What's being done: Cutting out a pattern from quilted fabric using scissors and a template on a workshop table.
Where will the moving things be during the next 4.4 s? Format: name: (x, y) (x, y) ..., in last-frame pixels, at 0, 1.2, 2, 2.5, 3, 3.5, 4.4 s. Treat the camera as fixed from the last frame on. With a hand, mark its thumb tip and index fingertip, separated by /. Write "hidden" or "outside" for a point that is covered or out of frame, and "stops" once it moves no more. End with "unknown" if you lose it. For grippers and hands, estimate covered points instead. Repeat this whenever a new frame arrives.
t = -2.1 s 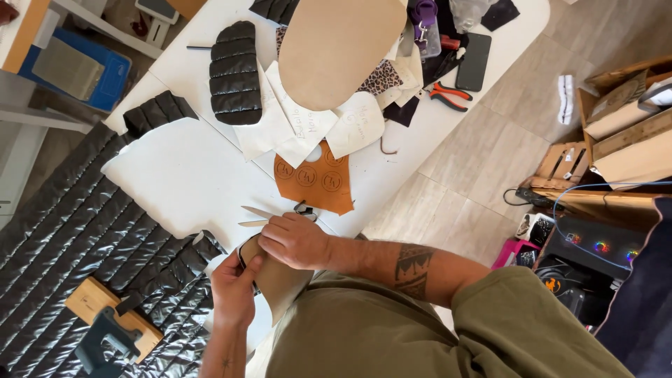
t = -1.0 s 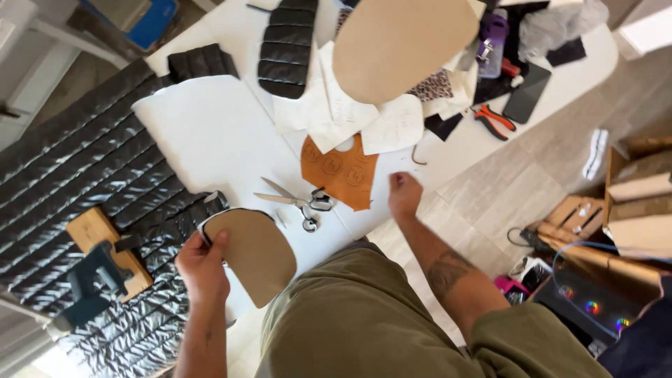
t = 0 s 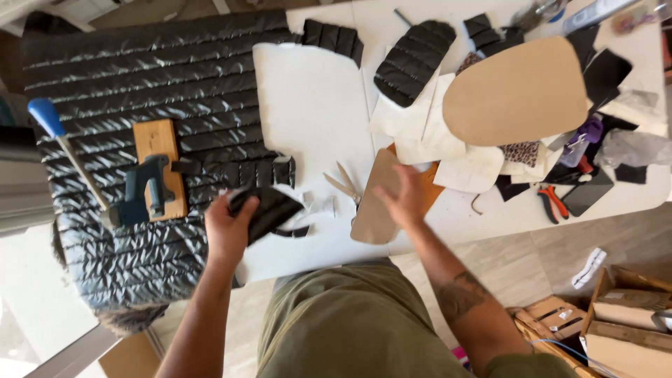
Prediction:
small tan cardboard template: (378, 200) (394, 204) stops
black quilted cut-out piece: (265, 210) (524, 78) (461, 194) (623, 171) (540, 183) stops
black quilted cut-out piece: (414, 63) (508, 61) (463, 169) outside (584, 158) stops
large rounded template, tan and white sides: (514, 91) (514, 91) (514, 91) (514, 91) (516, 96) (489, 137) (443, 148)
long white-backed fabric scrap: (299, 205) (299, 205) (299, 205) (299, 205) (299, 205) (299, 205) (266, 187)
left hand: (259, 198)/(251, 200) (335, 228)/(331, 212) (447, 190)/(444, 161) (432, 135)/(428, 118) (475, 105)/(468, 70) (439, 147)/(431, 132) (275, 208)/(279, 192)
right hand: (376, 192)/(394, 168) (518, 91)/(527, 86) (462, 204)/(467, 189) (660, 157)/outside (548, 202)/(566, 207) (510, 203)/(560, 185) (448, 194)/(453, 205)

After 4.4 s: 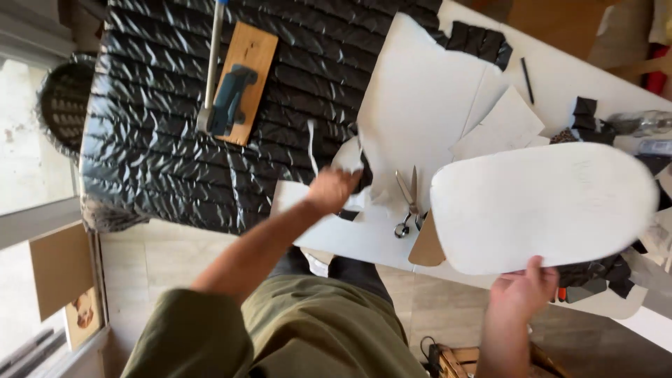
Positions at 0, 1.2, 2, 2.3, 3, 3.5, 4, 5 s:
large rounded template, tan and white sides: (542, 208) (447, 74) stops
metal scissors with black handles: (412, 207) (410, 200) (342, 154) (365, 238) (449, 285) (447, 219) (375, 233) (337, 202)
long white-backed fabric scrap: (346, 160) (298, 142) (297, 125) (285, 149) (324, 205) (181, 276) hidden hidden
small crumpled white scrap: (376, 196) (376, 196) (376, 196) (376, 196) (371, 206) (231, 274) hidden hidden
narrow black fabric strip: hidden (346, 218) (346, 218) (346, 218) (346, 218) (346, 218) (329, 226) (309, 245)
left hand: (345, 184)/(358, 171) (289, 152)/(289, 163) (289, 139)/(279, 155) (282, 172)/(282, 177) (371, 230)/(373, 225) (235, 299)/(225, 275) (325, 218)/(320, 219) (312, 238)/(309, 239)
right hand: (537, 252)/(538, 265) (401, 227)/(416, 216) (330, 170)/(333, 187) (357, 253)/(361, 249) (433, 300)/(445, 293) (440, 247)/(456, 228) (378, 256)/(385, 248) (353, 224)/(356, 213)

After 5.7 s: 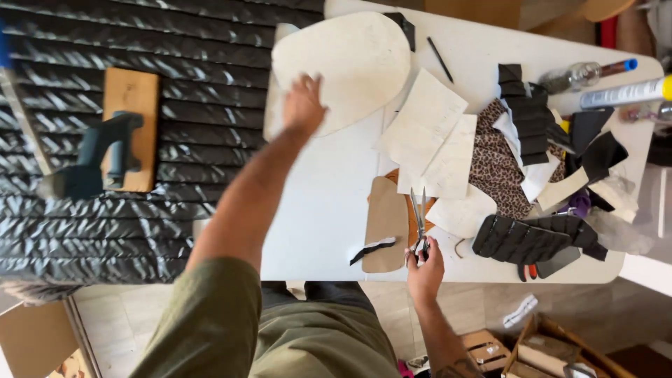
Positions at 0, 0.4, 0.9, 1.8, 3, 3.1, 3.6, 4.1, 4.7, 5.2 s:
large rounded template, tan and white sides: (342, 71) (343, 86) (274, 102) (215, 124) (273, 167) (272, 166) (266, 164) (263, 151) (263, 151) (275, 155)
metal scissors with black handles: (420, 226) (446, 262) (360, 183) (354, 174) stops
blue-handled hand press on wooden base: (116, 142) (116, 142) (116, 142) (115, 134) (134, 180) (140, 179) (133, 176) (135, 180) stops
large black quilted fabric sheet: (136, 131) (136, 131) (136, 131) (136, 131) (167, 107) (167, 109) (179, 182) stops
left hand: (327, 111)/(319, 79) (311, 77)/(295, 30) (224, 145)/(214, 138) (55, 130)/(78, 129) (123, 192)/(121, 175) (135, 194)/(128, 175) (132, 188)/(131, 190) (103, 187)/(122, 184) (198, 263)/(195, 250) (275, 219)/(259, 184)
right hand: (407, 251)/(429, 239) (429, 280)/(447, 272) (352, 209)/(367, 200) (240, 161)/(274, 146) (292, 195)/(312, 187) (298, 193)/(324, 182) (304, 216)/(315, 204) (285, 225)/(279, 203) (313, 242)/(321, 239) (450, 278)/(457, 275)

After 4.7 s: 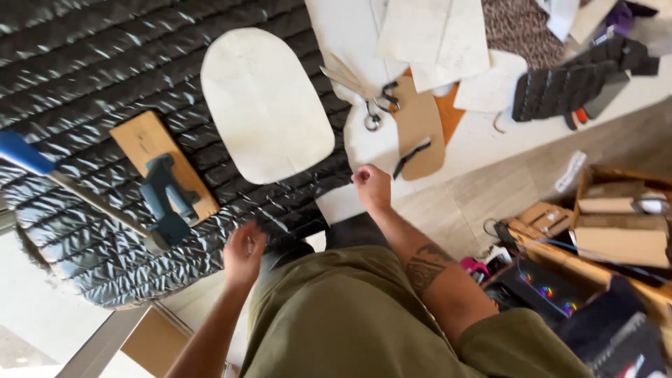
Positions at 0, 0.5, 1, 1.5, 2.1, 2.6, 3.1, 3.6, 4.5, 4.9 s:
large rounded template, tan and white sides: (268, 106) (280, 108) (275, 117) (275, 117) (275, 117) (275, 117) (275, 117) (275, 117) (283, 113) (283, 117)
left hand: (259, 235)/(251, 226) (308, 169)/(279, 141) (299, 188)/(284, 189) (347, 185)/(325, 153) (348, 214)/(334, 197) (342, 231)/(339, 230) (328, 220)/(322, 213) (328, 206)/(321, 204) (315, 181)/(324, 184) (316, 183)/(319, 186)
right hand: (352, 179)/(359, 173) (500, 158)/(506, 152) (500, 134)/(501, 138) (495, 140)/(496, 137) (493, 140)/(494, 140) (494, 136)/(495, 132) (463, 140)/(458, 133) (283, 187)/(286, 188) (290, 193)/(293, 191) (288, 197)/(289, 197)

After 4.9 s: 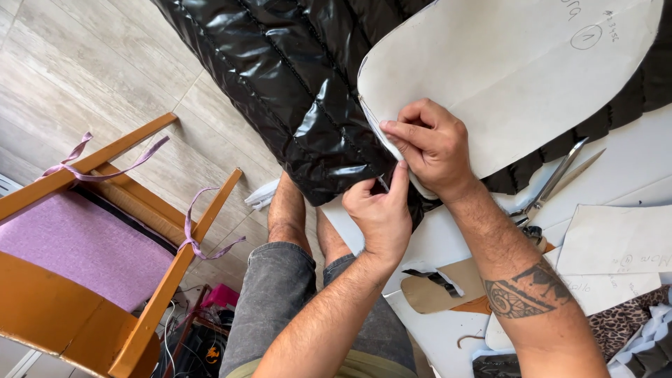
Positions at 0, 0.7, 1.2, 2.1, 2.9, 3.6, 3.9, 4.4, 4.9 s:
large rounded template, tan and white sides: (504, 79) (496, 81) (495, 82) stops
left hand: (401, 167)/(396, 174) (396, 164)/(394, 164) (395, 161)/(394, 169) (398, 175)/(367, 180) (410, 190)/(390, 208) (463, 231)/(473, 200) outside (639, 5)/outside (627, 7)/outside
right hand: (387, 127)/(384, 128) (384, 127)/(381, 126) (390, 133)/(387, 132) (443, 326)/(416, 308) (495, 341)/(495, 340) (537, 303)/(535, 302) (528, 265)/(522, 266) (535, 221)/(531, 222) outside

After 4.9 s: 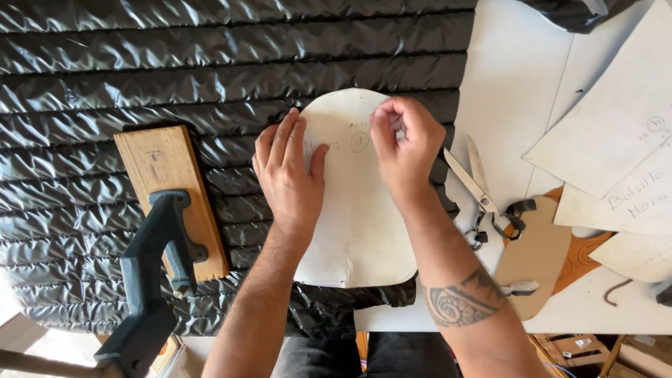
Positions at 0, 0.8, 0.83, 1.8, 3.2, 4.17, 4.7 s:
large black quilted fabric sheet: (226, 121) (226, 121) (226, 121) hidden (240, 117) (242, 164) (245, 192)
right hand: (381, 106)/(377, 115) (373, 98)/(369, 101) (373, 99)/(368, 101) (390, 103)/(382, 114) (382, 107)/(376, 112) (382, 106)/(382, 118) (381, 106)/(385, 127)

